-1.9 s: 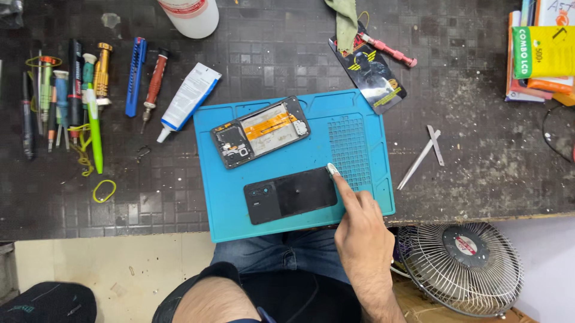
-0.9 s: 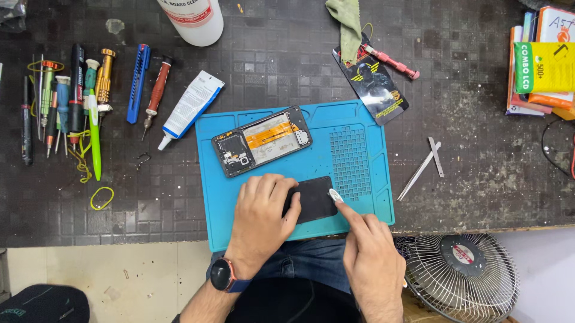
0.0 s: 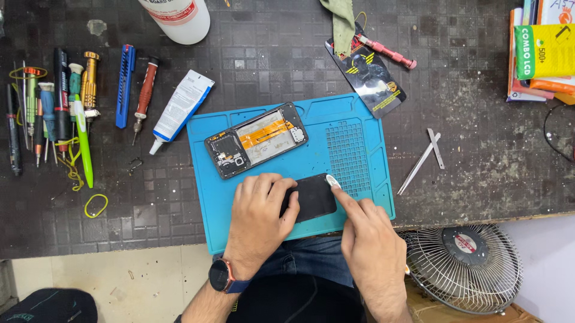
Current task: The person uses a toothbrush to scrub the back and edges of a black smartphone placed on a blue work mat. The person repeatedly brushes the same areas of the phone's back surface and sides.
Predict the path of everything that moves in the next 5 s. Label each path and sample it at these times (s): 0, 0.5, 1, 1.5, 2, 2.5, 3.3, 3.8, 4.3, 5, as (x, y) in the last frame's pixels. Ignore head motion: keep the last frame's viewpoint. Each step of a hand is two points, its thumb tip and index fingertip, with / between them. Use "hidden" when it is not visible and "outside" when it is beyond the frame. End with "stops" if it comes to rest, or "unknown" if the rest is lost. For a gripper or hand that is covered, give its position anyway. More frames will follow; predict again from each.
black smartphone: (291, 201) (290, 202) (289, 205) (300, 189) (305, 156) (291, 181) stops
orange and white toothbrush: (353, 206) (360, 231) (371, 239) (382, 245) (374, 244) (358, 238) (355, 245) (359, 247) (357, 243) (366, 257)
left hand: (294, 196)/(290, 184) (308, 211)/(292, 184) (312, 224)/(304, 186) (316, 207)/(317, 216) (311, 193)/(335, 160) (302, 212)/(318, 193) (306, 209)/(317, 196) stops
right hand: (350, 219)/(337, 187) (357, 239)/(342, 206) (359, 236)/(354, 207) (369, 244)/(371, 216) (367, 243)/(362, 214) (351, 240)/(340, 209) (351, 254)/(334, 212) (354, 256)/(330, 207) (349, 254)/(327, 208) (353, 260)/(329, 210)

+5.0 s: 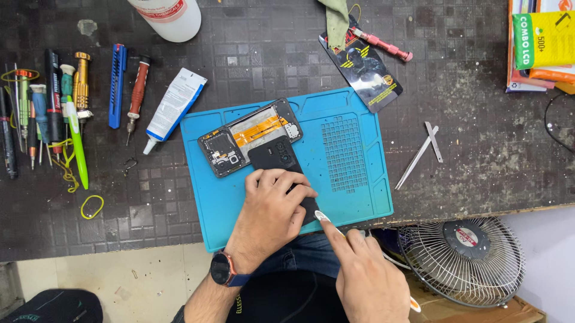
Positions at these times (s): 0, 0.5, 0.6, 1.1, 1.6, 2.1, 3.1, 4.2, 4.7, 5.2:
orange and white toothbrush: (361, 254) (353, 246) (350, 249) (347, 250) (345, 249) (340, 246) (341, 246) (344, 258) (345, 256) (356, 260)
right hand: (348, 257)/(324, 208) (348, 242)/(348, 218) (346, 244)/(348, 222) (332, 249)/(329, 221) (332, 247)/(326, 223) (327, 244)/(322, 221) (326, 244)/(322, 223) (331, 254)/(323, 232) (331, 250)/(324, 228) (345, 258)/(341, 234)

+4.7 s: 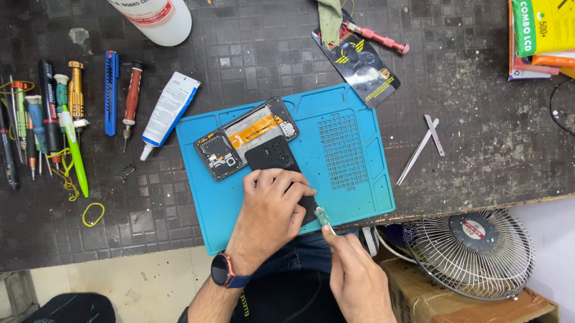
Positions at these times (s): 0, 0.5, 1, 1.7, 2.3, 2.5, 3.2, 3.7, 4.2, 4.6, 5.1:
black smartphone: (283, 181) (282, 178) (284, 180) (285, 179) (285, 180) (284, 180) (286, 183) (271, 190) (281, 195) stops
orange and white toothbrush: (346, 254) (358, 257) (366, 255) (347, 249) (352, 253) (363, 250) (367, 267) (362, 248) (356, 234) (349, 217) (349, 212)
left hand: (296, 205)/(307, 192) (297, 205)/(310, 193) (322, 217)/(313, 198) (303, 198)/(312, 193) (304, 197)/(313, 191) (307, 196)/(314, 186) (290, 223)/(313, 189) (298, 217)/(304, 184) (310, 194)/(312, 166) stops
right hand: (332, 248)/(324, 226) (346, 255)/(342, 231) (353, 246)/(350, 227) (332, 245)/(327, 223) (339, 253)/(330, 225) (350, 246)/(352, 221) (377, 253)/(348, 253) (354, 247)/(361, 213) (347, 235)/(349, 213) (338, 218)/(338, 199) (339, 214)/(337, 197)

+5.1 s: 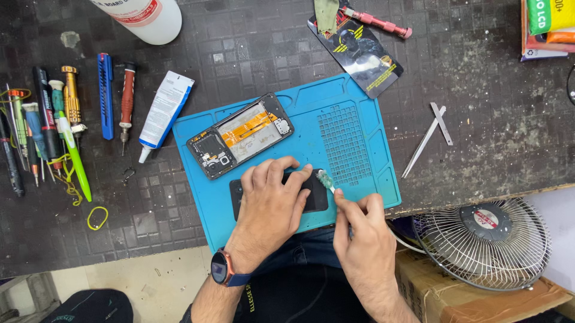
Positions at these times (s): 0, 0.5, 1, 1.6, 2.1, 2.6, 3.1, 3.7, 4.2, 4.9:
orange and white toothbrush: (350, 213) (351, 223) (351, 235) (352, 216) (348, 214) (357, 232) (358, 239) (355, 239) (353, 228) (345, 222)
left hand: (306, 194)/(307, 169) (305, 194)/(307, 169) (307, 195)/(307, 168) (306, 195)/(308, 170) (306, 196)/(308, 171) (306, 195)/(308, 170) (306, 197)/(307, 170) (308, 197)/(307, 171) (305, 197)/(306, 172) (311, 207)/(296, 171)
right hand: (340, 214)/(338, 197) (338, 221)/(336, 203) (338, 232)/(336, 216) (339, 213)/(337, 199) (337, 211)/(337, 198) (342, 225)/(339, 210) (343, 234)/(340, 218) (341, 235)/(339, 219) (339, 225)/(338, 210) (338, 209)/(325, 200)

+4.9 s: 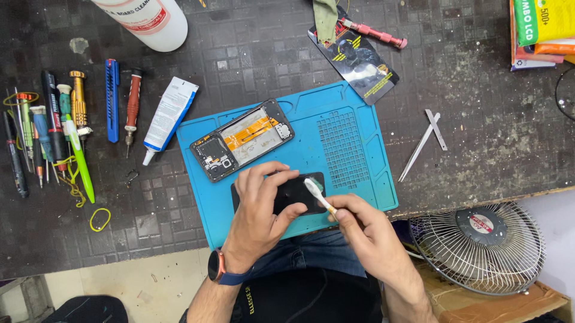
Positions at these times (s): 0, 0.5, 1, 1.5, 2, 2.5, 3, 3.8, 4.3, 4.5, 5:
black smartphone: (279, 197) (278, 197) (279, 197) (278, 195) (278, 196) (279, 196) (279, 198) (299, 208) (295, 211) (296, 213) (302, 222)
orange and white toothbrush: (342, 222) (336, 239) (361, 198) (374, 184) (334, 178) (390, 161) (434, 190) (374, 211) (353, 226) (348, 229) (351, 233)
left hand: (309, 207)/(295, 172) (301, 203)/(298, 195) (293, 188)/(297, 182) (300, 191)/(299, 172) (304, 193)/(295, 166) (305, 193)/(297, 166) (304, 191)/(298, 168) (299, 180)/(272, 164) (296, 184)/(285, 175) (296, 192)/(301, 169) (298, 186)/(297, 172)
right hand: (336, 209)/(323, 201) (326, 224)/(311, 221) (347, 199)/(339, 181) (358, 179)/(359, 164) (317, 175)/(319, 164) (377, 149)/(383, 146) (420, 173)/(424, 175) (368, 218)/(367, 188) (348, 233)/(342, 207) (343, 235)/(336, 209) (348, 234)/(346, 209)

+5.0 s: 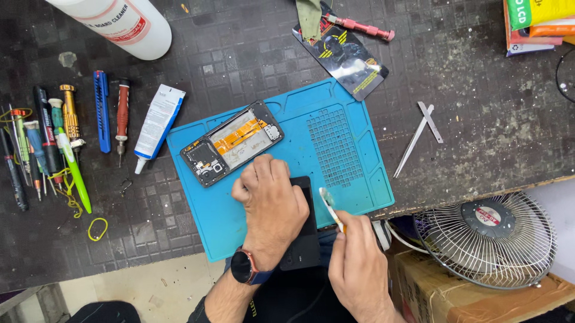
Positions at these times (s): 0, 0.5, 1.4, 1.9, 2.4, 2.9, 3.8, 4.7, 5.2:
black smartphone: (295, 223) (293, 208) stops
orange and white toothbrush: (345, 232) (363, 219) (334, 197) (334, 203) (333, 207) (332, 202) (333, 186) (339, 184) (339, 192)
left hand: (290, 186)/(287, 173) (267, 179)/(262, 173) (294, 190)/(283, 168) (292, 190)/(281, 173) (291, 189)/(282, 175) (291, 191)/(282, 176) (290, 190)/(280, 176) (290, 191)/(273, 166) (290, 191)/(275, 169)
right hand: (342, 233)/(339, 208) (360, 222)/(356, 196) (324, 203)/(311, 175) (326, 213)/(312, 184) (328, 216)/(309, 183) (329, 212)/(312, 179) (298, 171)/(301, 155) (300, 178)/(298, 168) (298, 183)/(295, 172)

